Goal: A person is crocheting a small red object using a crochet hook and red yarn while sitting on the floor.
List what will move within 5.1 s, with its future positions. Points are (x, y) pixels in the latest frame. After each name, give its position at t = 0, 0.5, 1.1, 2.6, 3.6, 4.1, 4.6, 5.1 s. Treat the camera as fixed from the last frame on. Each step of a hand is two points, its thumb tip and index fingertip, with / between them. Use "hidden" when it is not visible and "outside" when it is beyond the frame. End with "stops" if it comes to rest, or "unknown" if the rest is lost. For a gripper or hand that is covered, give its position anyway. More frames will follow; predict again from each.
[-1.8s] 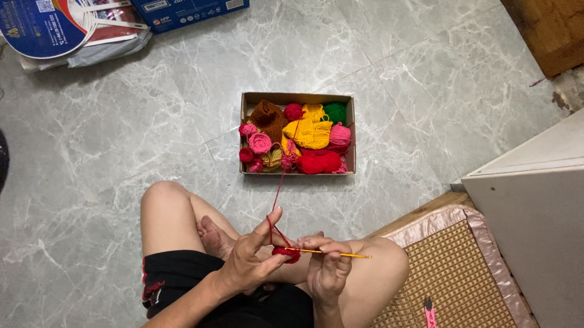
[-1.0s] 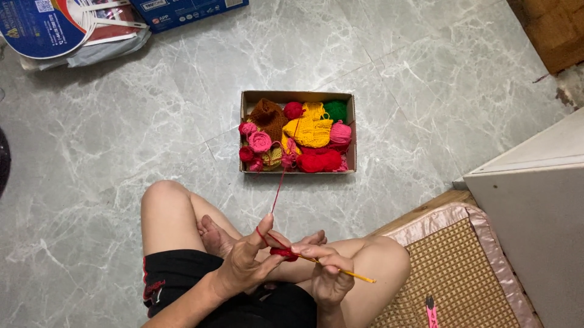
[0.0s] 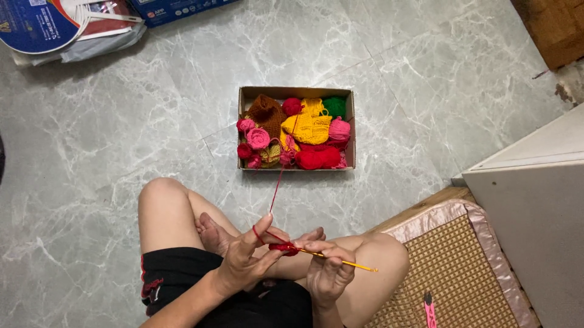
gold crochet hook: (338, 260) (337, 267) (320, 278) (325, 278) (322, 275) (305, 254) (319, 270) (320, 280)
left hand: (283, 253)/(271, 215) (288, 255)/(272, 216) (283, 245)/(274, 219) (279, 254)/(279, 199) (283, 243)/(281, 212) (290, 254)/(262, 193) (283, 254)/(268, 189) (280, 251)/(277, 199)
right hand: (338, 264)/(326, 254) (336, 272)/(327, 262) (317, 284)/(313, 270) (321, 280)/(315, 271) (314, 275)/(312, 266) (304, 262)/(302, 254) (312, 272)/(310, 263) (310, 278)/(311, 270)

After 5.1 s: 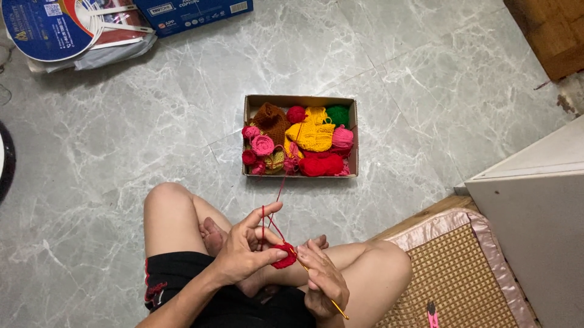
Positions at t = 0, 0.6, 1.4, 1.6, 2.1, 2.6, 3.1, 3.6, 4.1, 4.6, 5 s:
gold crochet hook: (321, 286) (336, 269) (314, 263) (304, 254) (326, 251) (326, 248) (310, 251) (328, 250) (314, 244) (338, 261) (362, 291)
small red crochet piece: (284, 255) (282, 253) (287, 255) (290, 256) (280, 253) (283, 251) (288, 253) (269, 244) (287, 249) (332, 273) (362, 304)
left hand: (281, 256)/(279, 205) (279, 254)/(286, 219) (291, 257)/(280, 211) (291, 257)/(276, 207) (281, 254)/(282, 207) (283, 253)/(284, 210) (288, 254)/(288, 209) (267, 247)/(287, 219) (289, 256)/(291, 217) (281, 272)/(281, 269) (225, 257)/(251, 235)
right hand: (311, 284)/(312, 275) (340, 273)/(335, 265) (295, 253)/(296, 246) (299, 259)/(297, 252) (327, 254)/(321, 248) (332, 251)/(324, 243) (310, 260)/(305, 250) (331, 253)/(326, 247) (323, 249)/(315, 242) (345, 258)/(342, 259) (372, 287)/(366, 293)

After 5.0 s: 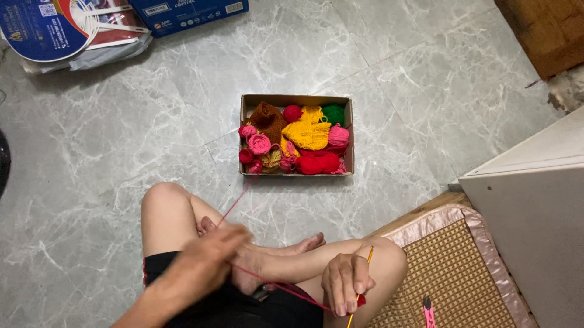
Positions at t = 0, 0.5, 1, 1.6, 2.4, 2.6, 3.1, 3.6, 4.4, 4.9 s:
gold crochet hook: (360, 287) (350, 277) (324, 246) (315, 232) (306, 210) (308, 208) (319, 211) (316, 211) (308, 227) (306, 217)
small red crochet piece: (360, 300) (351, 285) (322, 260) (317, 240) (299, 223) (299, 221) (306, 222) (303, 223) (281, 225) (279, 230)
left hand: (223, 256)/(248, 234) (176, 290)/(203, 271) (299, 256)/(316, 221) (262, 223)/(251, 222) (259, 214)/(268, 188) (283, 235)/(270, 177) (282, 236)/(288, 203) (299, 251)/(271, 193) (284, 225)/(264, 185) (281, 235)/(271, 194)
right hand: (369, 282)/(363, 289) (361, 263)/(355, 273) (336, 239)/(327, 240) (325, 218)/(321, 219) (316, 207)/(307, 205) (318, 209)/(311, 204) (326, 213)/(322, 208) (324, 213)/(318, 209) (302, 224)/(303, 220) (321, 217)/(313, 212)

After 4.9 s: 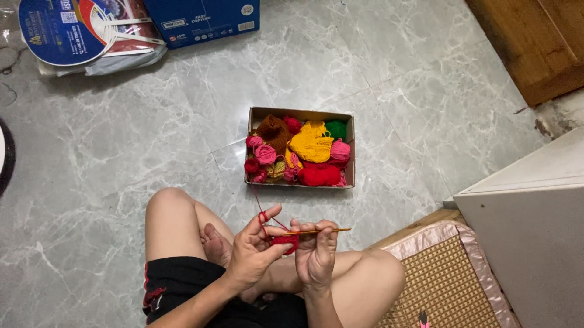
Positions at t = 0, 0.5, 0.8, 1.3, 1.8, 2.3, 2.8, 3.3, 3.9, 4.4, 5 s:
gold crochet hook: (312, 231) (325, 235) (326, 236) (332, 239) (330, 240) (321, 269) (303, 251) (320, 261) (309, 246) (297, 249) (324, 253)
left hand: (287, 248)/(278, 207) (281, 244)/(278, 215) (282, 244)/(278, 215) (284, 247)/(282, 218) (285, 248)/(282, 225) (286, 244)/(279, 222) (285, 248)/(275, 203) (274, 240)/(275, 209) (288, 250)/(284, 214) (287, 247)/(278, 206) (278, 242)/(278, 205)
right hand: (327, 232)/(319, 227) (334, 236)/(325, 232) (335, 237)/(326, 232) (338, 241)/(327, 234) (337, 243)/(328, 237) (322, 275)/(315, 259) (299, 256)/(300, 247) (317, 264)/(314, 256) (309, 251)/(306, 242) (287, 244)/(291, 240) (322, 256)/(318, 248)

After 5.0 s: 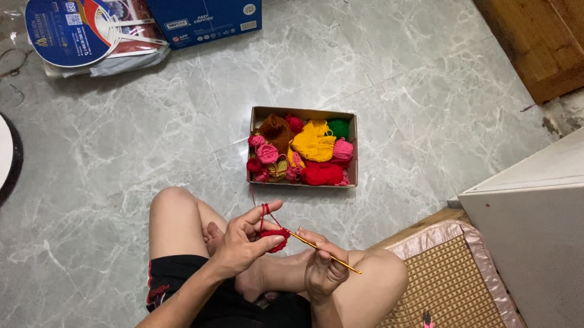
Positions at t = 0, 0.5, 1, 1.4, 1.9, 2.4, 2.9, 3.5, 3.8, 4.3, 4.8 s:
gold crochet hook: (324, 251) (321, 246) (323, 240) (298, 245) (312, 252) (322, 254) (315, 245) (318, 242) (328, 240) (335, 249) (330, 248)
small red crochet piece: (274, 240) (281, 241) (284, 243) (281, 243) (279, 244) (265, 240) (282, 242) (290, 244) (283, 245) (284, 246) (283, 251)
left hand: (278, 241)/(279, 203) (287, 243)/(282, 206) (288, 244)/(286, 208) (287, 246)/(277, 204) (281, 245)/(286, 215) (264, 241)/(261, 230) (290, 246)/(269, 197) (291, 249)/(284, 209) (284, 249)/(259, 190) (282, 251)/(275, 207) (279, 254)/(280, 226)
right hand: (322, 255)/(318, 247) (323, 253)/(318, 242) (328, 244)/(319, 237) (289, 245)/(291, 241) (311, 258)/(306, 246) (327, 260)/(320, 251) (320, 253)/(315, 243) (325, 252)/(320, 241) (340, 243)/(330, 236) (342, 253)/(331, 245) (339, 252)/(328, 245)

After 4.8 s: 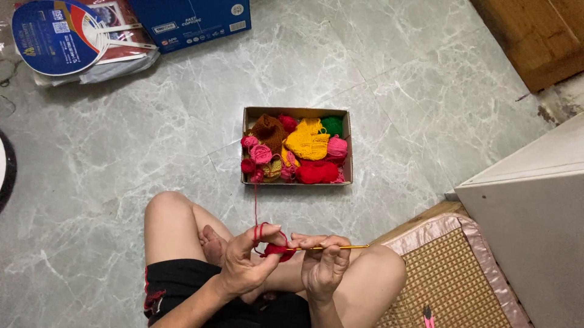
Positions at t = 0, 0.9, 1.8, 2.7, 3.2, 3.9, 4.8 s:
gold crochet hook: (327, 248) (317, 269) (308, 261) (306, 250) (303, 251) (317, 255) (310, 246)
small red crochet piece: (279, 252) (276, 243) (277, 256) (284, 251) (280, 248) (263, 242) (285, 251)
left hand: (276, 256)/(276, 228) (276, 244)/(268, 226) (275, 257)/(258, 188) (287, 254)/(273, 211) (287, 251)/(259, 201) (267, 241)/(255, 188) (288, 250)/(267, 201)
right hand: (335, 251)/(324, 245) (314, 274)/(311, 264) (306, 266)/(304, 257) (304, 258)/(301, 247) (290, 248)/(291, 242) (317, 259)/(311, 250) (311, 254)/(306, 243)

